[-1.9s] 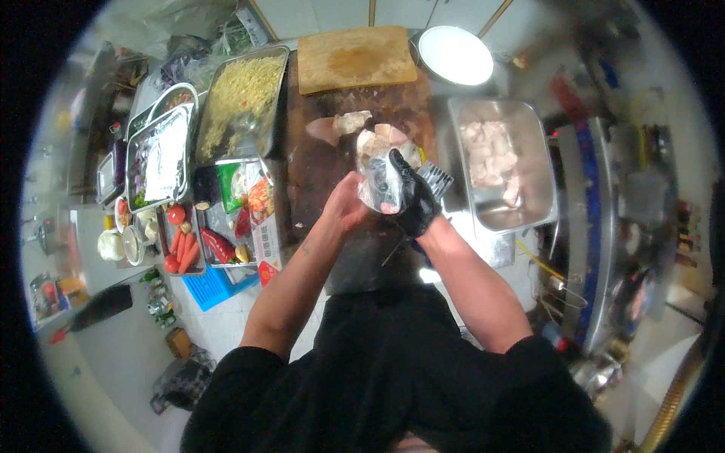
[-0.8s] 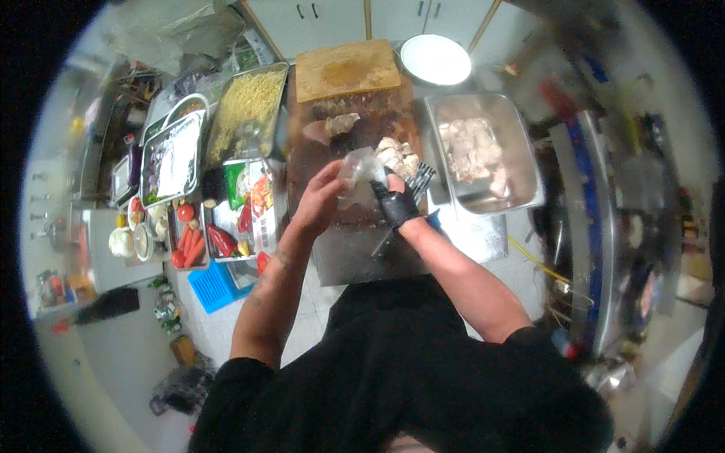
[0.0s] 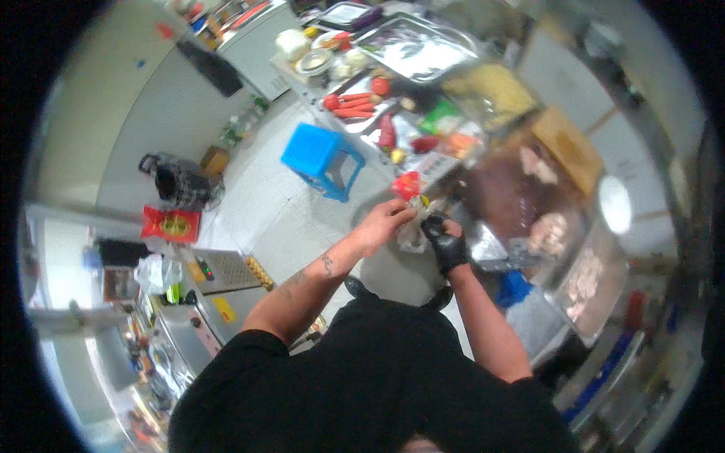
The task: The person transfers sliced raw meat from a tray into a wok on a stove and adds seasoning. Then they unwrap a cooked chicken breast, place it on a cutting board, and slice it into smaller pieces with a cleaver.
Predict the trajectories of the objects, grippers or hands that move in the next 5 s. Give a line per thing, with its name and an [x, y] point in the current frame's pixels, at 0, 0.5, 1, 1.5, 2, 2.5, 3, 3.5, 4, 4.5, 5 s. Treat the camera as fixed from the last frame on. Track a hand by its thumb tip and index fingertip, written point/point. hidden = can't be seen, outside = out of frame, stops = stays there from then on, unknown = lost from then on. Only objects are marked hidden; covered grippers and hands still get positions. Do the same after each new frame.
clear plastic wrap: [416, 224] [244, 235] [211, 174] [207, 117] [225, 66] outside outside hidden hidden hidden hidden
left hand: [409, 219]/[408, 218] [233, 232]/[232, 222] [199, 180]/[202, 173] [195, 123]/[199, 113] [203, 78]/[208, 70] [216, 82]/[219, 83] [223, 66]/[226, 68] [239, 59]/[242, 60] [248, 74]/[252, 75] [250, 132]/[257, 134] [326, 180]/[340, 180]
right hand: [422, 226]/[422, 223] [239, 237]/[233, 229] [207, 178]/[211, 175] [199, 119]/[201, 118] [220, 69]/[226, 66] outside outside [256, 49]/[260, 47] [238, 97]/[243, 95] [231, 182]/[237, 177] [268, 236]/[273, 237]

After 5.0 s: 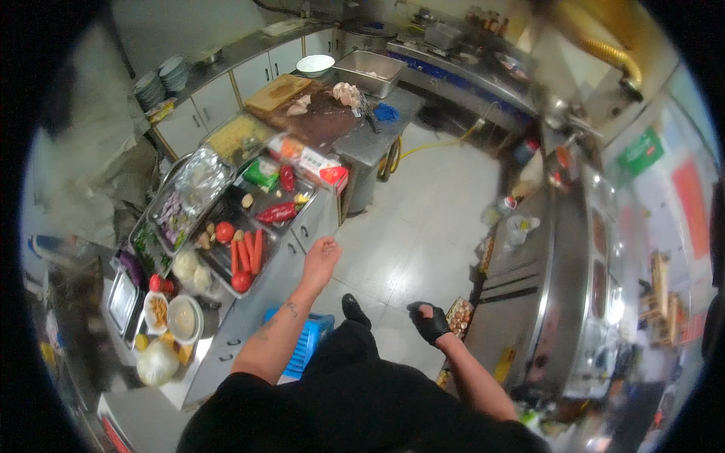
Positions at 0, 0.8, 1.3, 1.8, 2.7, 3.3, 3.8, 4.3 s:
cleaver: [366, 111] [365, 108] [355, 120] [362, 101] stops
pile of cooked meat slices: [347, 95] [347, 95] [347, 97] [318, 83] stops
cooked meat chunk with skin: [294, 110] [294, 110] [294, 110] [304, 111] [324, 113] [318, 125] [317, 124] hidden
ragged pale meat piece: [302, 102] [302, 102] [302, 102] [302, 104] [319, 97] [313, 111] [314, 112] [311, 118]
left hand: [338, 250]/[333, 243] [346, 103]/[324, 100] [343, 110]/[334, 98] [303, 117]/[291, 110] [313, 108]/[322, 110] [316, 121]/[312, 124] [318, 124]/[305, 121] [309, 131]/[299, 131]
right hand: [411, 312]/[410, 308] [380, 146]/[382, 142] [365, 150]/[370, 151] [375, 128]/[375, 131] [373, 112]/[374, 114] [375, 110]/[377, 113] stops

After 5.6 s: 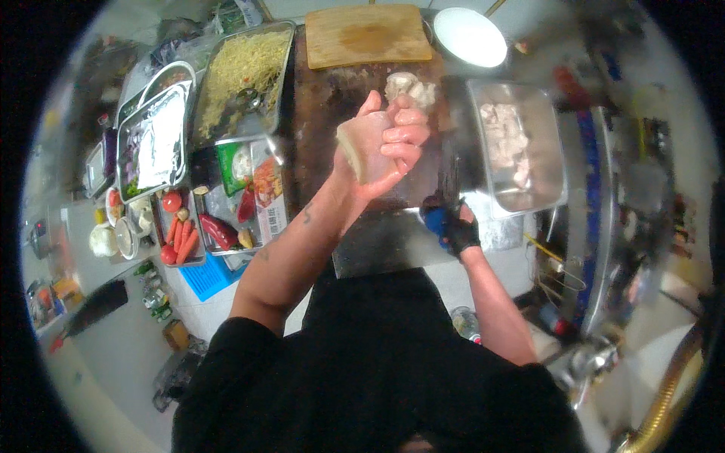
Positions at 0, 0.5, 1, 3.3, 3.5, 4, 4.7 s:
cleaver: [449, 176] [449, 178] [449, 179] [451, 193] [451, 199] [450, 178] [408, 172]
cooked meat chunk with skin: [366, 147] [388, 138] [390, 132] [405, 147] [409, 150] [402, 154] [338, 161]
left hand: [373, 91]/[391, 104] [397, 86]/[419, 95] [399, 81]/[419, 91] [422, 76]/[460, 106] [428, 78]/[466, 111] [392, 107]/[418, 123] [333, 168]/[325, 157]
right hand: [448, 203]/[439, 209] [443, 206]/[444, 211] [446, 208]/[448, 213] [445, 208]/[443, 213] [445, 206]/[442, 214] [443, 202]/[440, 211] [425, 210]/[420, 205]

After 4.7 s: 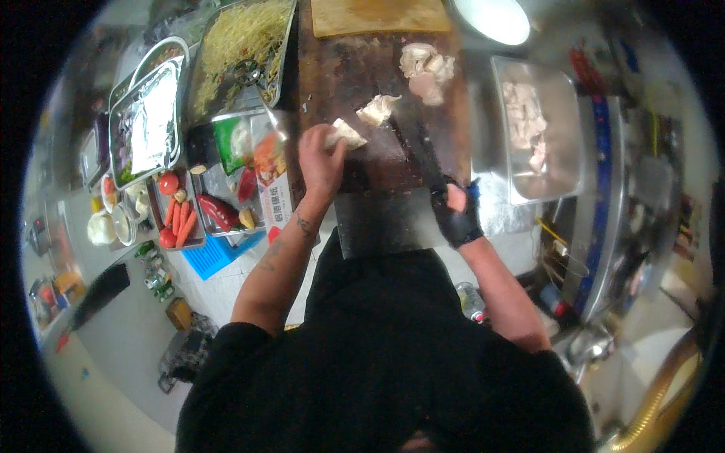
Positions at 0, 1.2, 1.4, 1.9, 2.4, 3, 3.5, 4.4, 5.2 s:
cleaver: [421, 149] [348, 119] [344, 115] [335, 109] [360, 130] [328, 107] [366, 137] [349, 127] [370, 144]
cooked meat chunk with skin: [346, 136] [349, 133] [349, 133] [355, 139] [357, 143] [354, 141] [359, 147] stops
left hand: [341, 143]/[332, 131] [348, 153]/[348, 132] [348, 152]/[346, 132] [353, 156]/[352, 139] [353, 158]/[351, 140] [355, 161]/[354, 142] [353, 161]/[355, 145] stops
right hand: [438, 191]/[433, 185] [376, 162]/[378, 145] [368, 161]/[371, 153] [367, 156]/[368, 146] [393, 167]/[383, 155] [360, 155]/[365, 144] [380, 168]/[373, 142] [369, 168]/[366, 157] [384, 174]/[376, 151]

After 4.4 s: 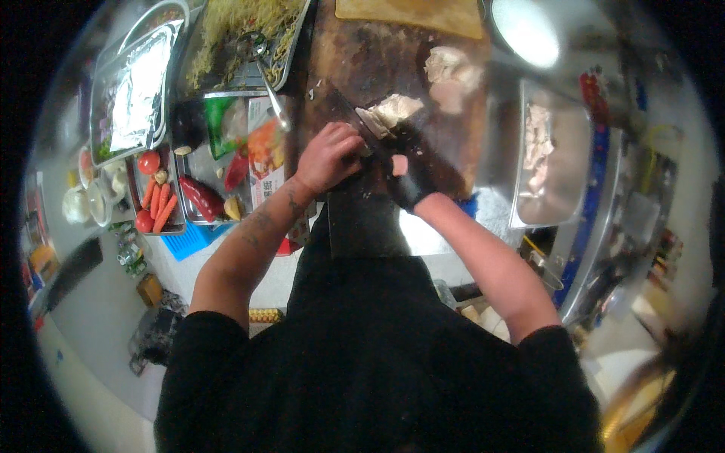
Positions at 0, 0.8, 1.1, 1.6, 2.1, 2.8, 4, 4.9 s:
cleaver: [356, 122] [380, 146] [345, 113] [358, 119] [340, 110] [367, 139] [342, 109] [335, 110]
right hand: [372, 170]/[369, 157] [390, 181]/[384, 154] [366, 153]/[364, 151] [379, 168]/[371, 148] [361, 148]/[358, 132] [384, 178]/[379, 147] [365, 150]/[360, 139] [361, 151]/[361, 150]

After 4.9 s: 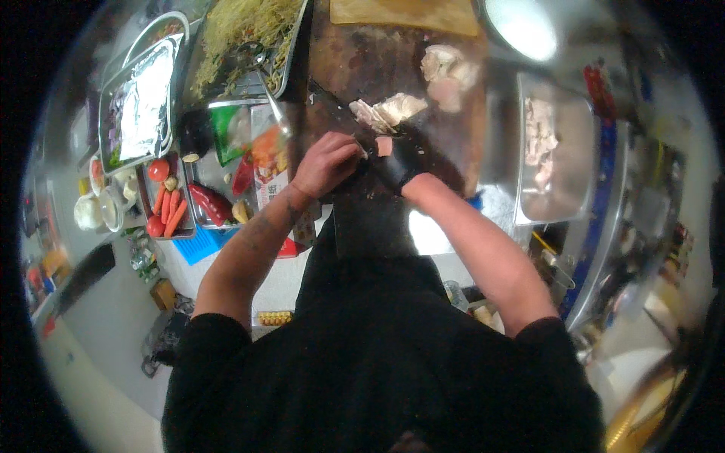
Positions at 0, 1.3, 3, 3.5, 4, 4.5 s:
cleaver: [336, 113] [348, 131] [357, 140] [415, 131] [454, 127] [405, 172]
cooked meat chunk with skin: [360, 149] [370, 128] [378, 130] [402, 147] [420, 155] [420, 155]
ragged pale meat piece: [403, 108] [403, 108] [403, 108] [403, 108] [408, 107] [410, 81]
left hand: [352, 165]/[358, 149] [348, 165]/[354, 152] [349, 164]/[352, 153] [371, 144]/[373, 133] [396, 119]/[401, 93] [384, 76]/[389, 63]
right hand: [363, 153]/[364, 152] [365, 166]/[362, 148] [368, 171]/[362, 153] [419, 171]/[414, 170] [452, 182]/[448, 183] [414, 214]/[410, 214]

